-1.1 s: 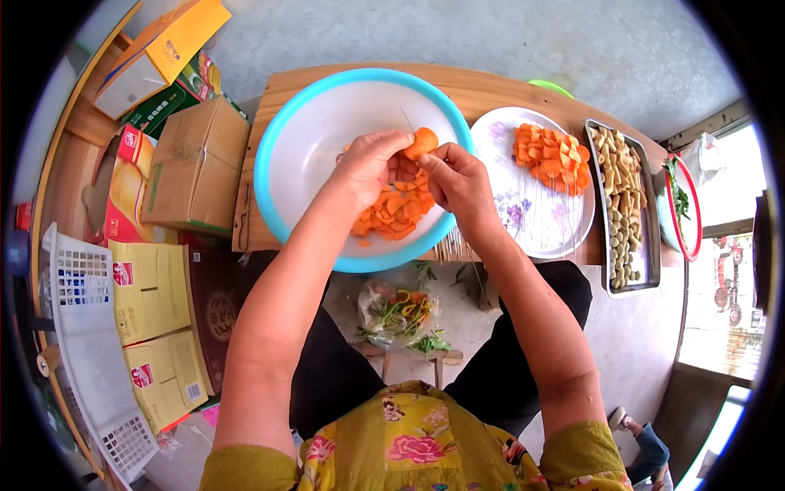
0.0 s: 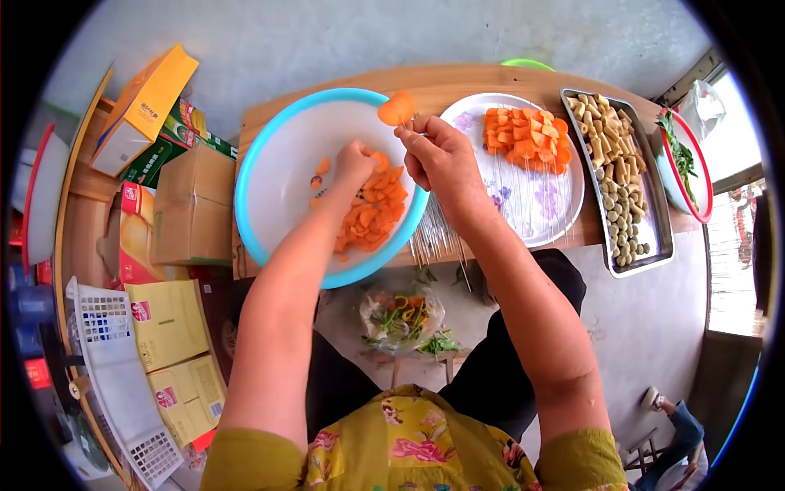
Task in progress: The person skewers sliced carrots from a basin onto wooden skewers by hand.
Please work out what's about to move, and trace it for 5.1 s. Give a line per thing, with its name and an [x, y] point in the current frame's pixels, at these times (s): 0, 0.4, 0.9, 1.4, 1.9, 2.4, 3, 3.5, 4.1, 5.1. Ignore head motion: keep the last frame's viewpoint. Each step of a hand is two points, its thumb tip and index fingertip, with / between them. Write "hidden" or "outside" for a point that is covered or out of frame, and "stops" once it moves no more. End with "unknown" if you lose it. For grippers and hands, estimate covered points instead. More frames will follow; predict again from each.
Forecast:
thin wooden skewer: [411, 128] [366, 174] [355, 180] [355, 181] [359, 175] [353, 177] [349, 176] [352, 177] [348, 179] [374, 163]
orange carrot slice: [396, 109] [354, 157] [344, 165] [344, 166] [348, 160] [341, 162] [338, 165] [340, 165] [337, 166] [364, 151]
orange carrot slice: hidden [337, 139] [324, 133] [322, 131] [336, 135] [331, 138] [325, 137] [320, 139] [324, 147] [351, 135]
left hand: [376, 158]/[371, 154] [327, 141]/[329, 140] [313, 135]/[314, 136] [312, 134]/[315, 134] [324, 136]/[327, 136] [311, 132]/[324, 133] [307, 134]/[318, 135] [306, 134]/[314, 138] [311, 140]/[325, 137] [369, 200]/[369, 191]
right hand: [403, 132]/[404, 144] [370, 176]/[368, 183] [358, 182]/[356, 188] [360, 184]/[356, 189] [363, 180]/[359, 184] [360, 183]/[356, 185] [358, 184]/[350, 181] [361, 185]/[352, 183] [357, 185]/[349, 183] [373, 163]/[370, 172]

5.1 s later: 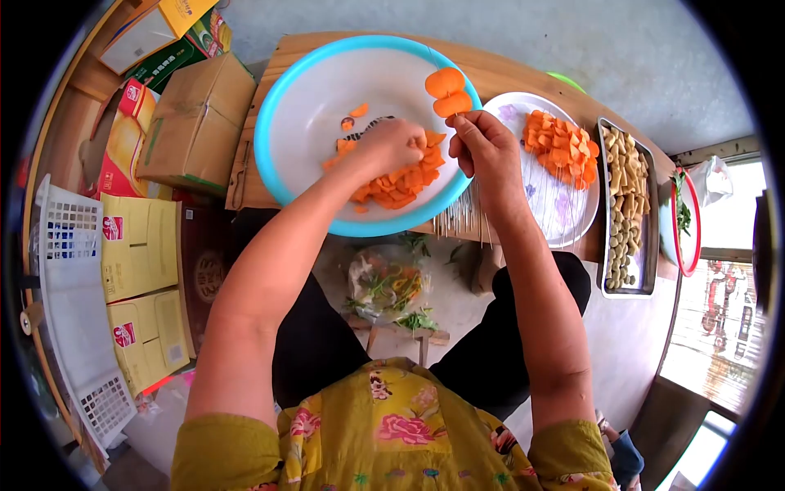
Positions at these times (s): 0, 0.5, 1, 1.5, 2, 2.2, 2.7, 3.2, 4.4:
thin wooden skewer: [459, 119] [464, 121] [456, 120] [456, 118] [441, 138] [429, 140] [428, 142] [430, 139] [420, 129]
orange carrot slice: [453, 104] [459, 105] [451, 105] [450, 105] [433, 124] [421, 128] [421, 131] [423, 126] [411, 114]
orange carrot slice: [445, 83] [450, 83] [441, 83] [441, 84] [423, 105] [412, 109] [411, 112] [415, 106] [399, 92]
orange carrot slice: hidden hidden hidden [418, 178] [393, 78] [387, 72] [382, 66] [393, 72] [384, 71]
left hand: [416, 156]/[417, 147] [392, 155]/[396, 152] [397, 198]/[395, 198] [406, 177]/[407, 176] [382, 77]/[388, 78] [377, 73]/[382, 74] [373, 67]/[378, 67] [383, 70]/[388, 72] [369, 63]/[382, 67]
right hand: [460, 119]/[449, 127] [467, 120]/[455, 127] [459, 120]/[447, 127] [458, 119]/[447, 126] [443, 137]/[437, 148] [434, 141]/[428, 152] [432, 143]/[427, 154] [434, 139]/[430, 149] [426, 139]/[419, 143]

